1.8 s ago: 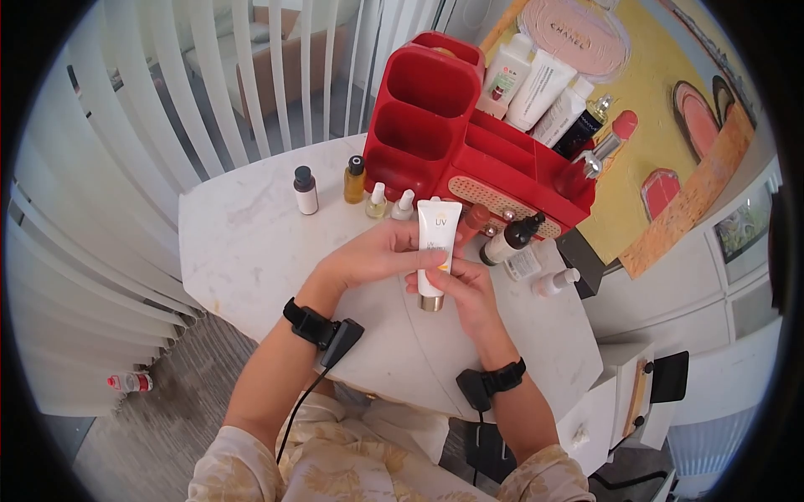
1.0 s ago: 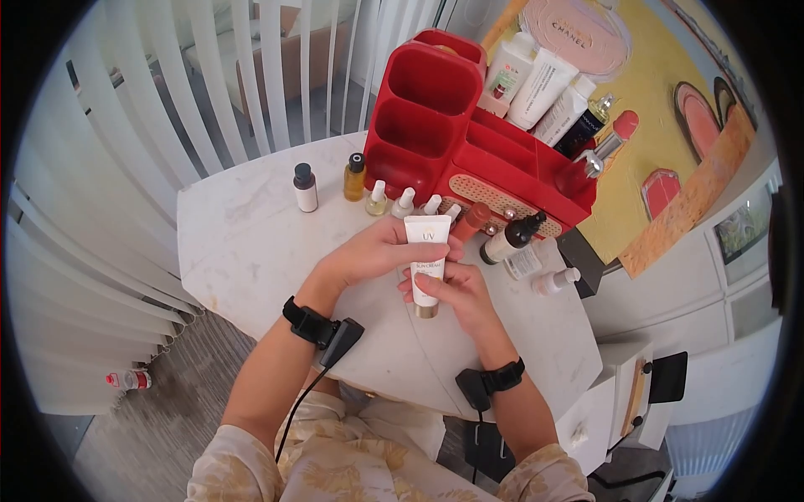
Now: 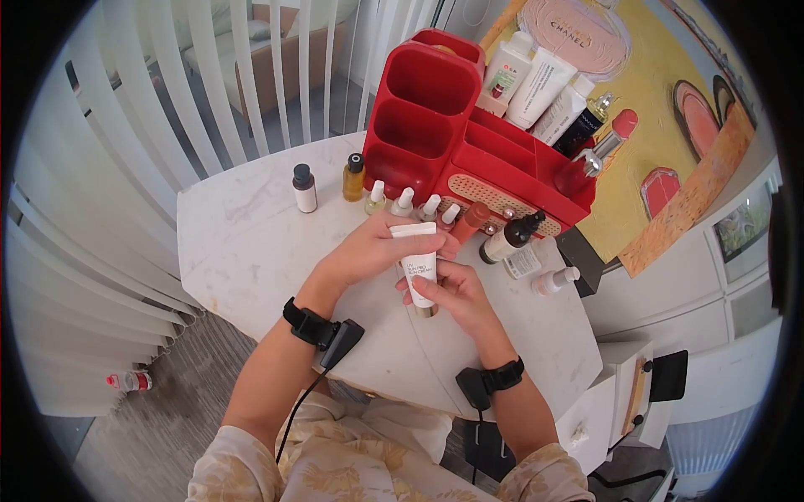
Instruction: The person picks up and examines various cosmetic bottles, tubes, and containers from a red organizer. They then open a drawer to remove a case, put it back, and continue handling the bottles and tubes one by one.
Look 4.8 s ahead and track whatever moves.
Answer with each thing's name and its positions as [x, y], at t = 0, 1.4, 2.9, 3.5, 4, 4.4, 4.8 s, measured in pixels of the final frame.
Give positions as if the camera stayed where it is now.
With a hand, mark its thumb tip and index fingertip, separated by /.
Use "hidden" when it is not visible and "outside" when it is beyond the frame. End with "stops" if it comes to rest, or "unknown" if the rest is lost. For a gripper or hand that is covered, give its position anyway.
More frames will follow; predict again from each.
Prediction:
white UV sunscreen tube: [420, 267] [437, 260] [436, 254] [433, 249] [433, 240] [571, 86] [560, 101]
left hand: [440, 240]/[449, 243] [439, 258]/[453, 238] [446, 250]/[453, 246] [430, 238]/[434, 233] [437, 235]/[435, 215] [575, 66]/[555, 44] [567, 89]/[558, 72]
right hand: [417, 282]/[406, 273] [458, 254]/[417, 256] [446, 263]/[427, 252] [442, 256]/[427, 250] [427, 274]/[415, 247] [426, 275]/[413, 247] [435, 274]/[413, 249]

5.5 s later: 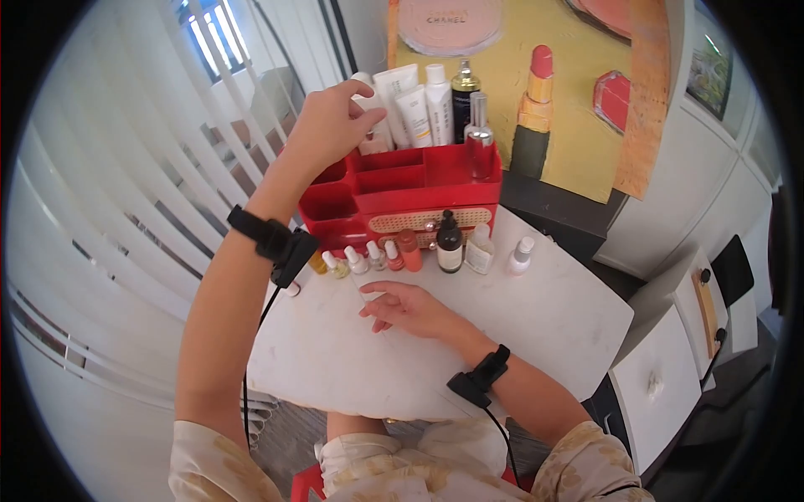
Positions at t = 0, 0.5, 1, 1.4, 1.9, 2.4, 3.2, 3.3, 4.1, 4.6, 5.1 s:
small brown bottle with white label and black cap: [293, 287] [293, 287] [307, 294] [383, 283] [382, 281] [388, 275] [387, 277] [387, 278] [381, 286] [387, 276] [385, 277]
left hand: [379, 116]/[366, 98] [273, 254]/[262, 243] [296, 288]/[297, 284] [369, 285]/[377, 266] [354, 264]/[364, 252] [351, 260]/[365, 249] [352, 265]/[365, 249] [353, 266]/[366, 251] [355, 278]/[347, 270] [338, 242]/[367, 236] [346, 252]/[366, 242]
right hand: [370, 307]/[362, 294] [371, 306]/[361, 295] [371, 302]/[360, 295] [384, 287]/[364, 286] [385, 283]/[368, 286] [384, 285]/[368, 280] [384, 291]/[375, 275] [383, 292]/[375, 276] [378, 300]/[372, 280] [386, 289]/[375, 279] [391, 278]/[371, 281]

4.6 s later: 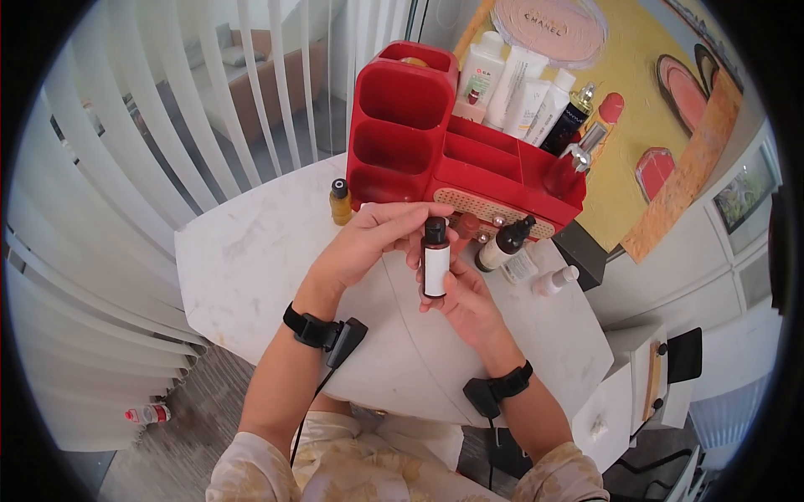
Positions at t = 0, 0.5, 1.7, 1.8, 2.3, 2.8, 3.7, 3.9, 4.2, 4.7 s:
small brown bottle with white label and black cap: [435, 259] [435, 259] [420, 249] [423, 228] [486, 112] [468, 117] stops
dark Sukin spray bottle with cream label: [502, 246] [502, 246] [502, 246] [502, 246] [502, 246] [502, 246] [501, 248] [501, 243] [445, 244] [425, 253]
left hand: [419, 206]/[447, 210] [424, 222]/[444, 216] [429, 231]/[429, 213] [434, 205]/[432, 192] [516, 106]/[508, 84] [493, 106]/[493, 89] [533, 236]/[523, 218] [537, 211]/[523, 203] [505, 168]/[486, 182] [435, 175]/[428, 190]
right hand: [448, 278]/[429, 260] [459, 268]/[427, 261] [463, 252]/[410, 277] [466, 251]/[410, 279] [474, 250]/[412, 284] [473, 250]/[411, 283] [468, 255]/[414, 285] [465, 254]/[413, 282] [484, 249]/[435, 253] [455, 267]/[421, 262]

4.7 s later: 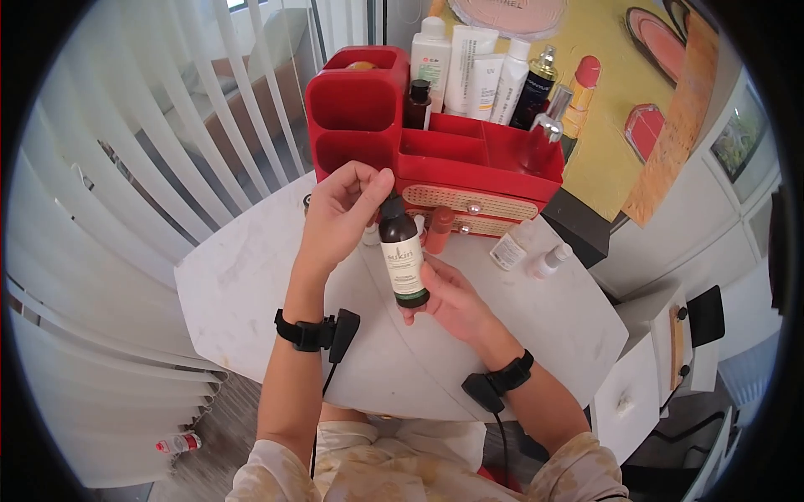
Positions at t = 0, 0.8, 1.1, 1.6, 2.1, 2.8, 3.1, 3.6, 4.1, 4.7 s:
dark Sukin spray bottle with cream label: [403, 254] [403, 253] [405, 253] [405, 248] [409, 245] [419, 241] [424, 241] [425, 246] [427, 248] [430, 251]
left hand: [387, 176]/[385, 191] [377, 181]/[393, 193] [376, 184]/[392, 190] [367, 181]/[390, 189] [381, 197]/[392, 186] [383, 206]/[389, 185] [384, 207]/[388, 186] [390, 213]/[394, 189] stops
right hand: [428, 265]/[395, 264] [423, 261]/[392, 260] [411, 272]/[393, 266] [420, 264]/[394, 264] [431, 257]/[399, 257] [445, 247]/[407, 250] [447, 247]/[403, 252] [449, 245]/[404, 269] stops

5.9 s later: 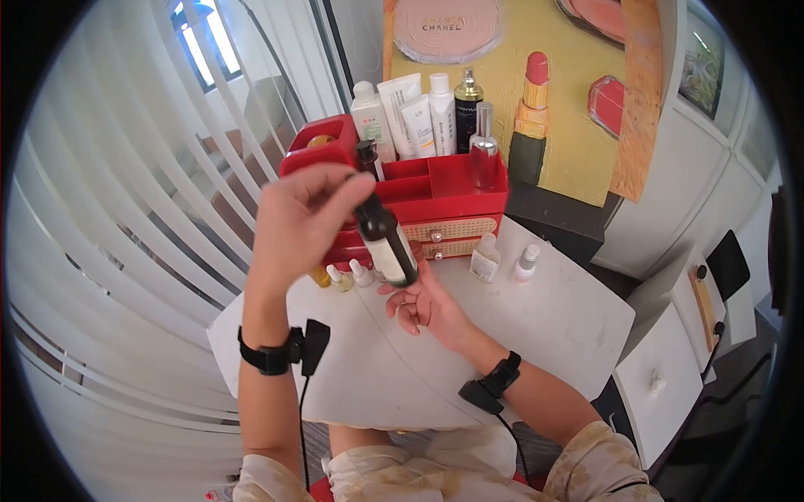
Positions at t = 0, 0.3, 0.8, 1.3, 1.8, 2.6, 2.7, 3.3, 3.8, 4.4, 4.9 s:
dark Sukin spray bottle with cream label: [384, 237] [395, 132] [391, 151] stops
flat clear bottle with white label: [485, 260] [485, 260] [485, 260] [485, 260] [487, 266] [398, 265] [395, 270] [401, 279] [406, 275] [409, 283] [397, 277]
left hand: [362, 182]/[358, 183] [385, 77]/[367, 85] [395, 108]/[372, 109] [501, 176]/[488, 147] [485, 257]/[491, 251] [381, 223]/[378, 214] [378, 233]/[375, 223] [368, 241]/[375, 235] [373, 252]/[385, 236] [378, 261]/[391, 247] [353, 233]/[369, 248]
right hand: [431, 260]/[383, 291] [427, 263]/[381, 298] [425, 265]/[381, 299] [422, 265]/[381, 302] [415, 277]/[391, 301] [442, 254]/[383, 274] [432, 259]/[382, 275] [388, 304]/[382, 295] [409, 286]/[382, 284] [422, 274]/[382, 298] [414, 280]/[372, 303]

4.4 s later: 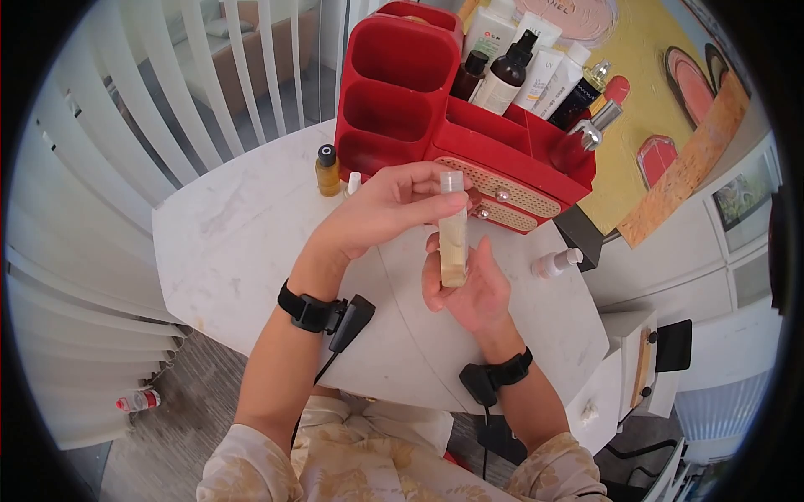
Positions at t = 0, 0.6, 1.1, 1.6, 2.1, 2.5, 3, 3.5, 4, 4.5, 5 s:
flat clear bottle with white label: [454, 236] [441, 223] [422, 199] [412, 187] [402, 143] [425, 203] [432, 238] [434, 238] [434, 238] [433, 237] [448, 226]
left hand: [458, 201]/[466, 188] [435, 151]/[435, 176] [406, 135]/[421, 163] [398, 135]/[418, 150] [383, 132]/[411, 140] [402, 125]/[421, 157] [445, 166]/[440, 185] [453, 192]/[449, 189] [451, 183]/[453, 187] [448, 176]/[453, 180] [442, 178]/[443, 172]
right hand: [490, 236]/[428, 245] [484, 240]/[413, 246] [484, 244]/[417, 256] [484, 242]/[418, 256] [485, 241]/[418, 256] [485, 240]/[415, 249] [475, 241]/[410, 239] [462, 251]/[414, 237] [452, 252]/[422, 237] [451, 251]/[427, 232] [445, 247]/[439, 216]

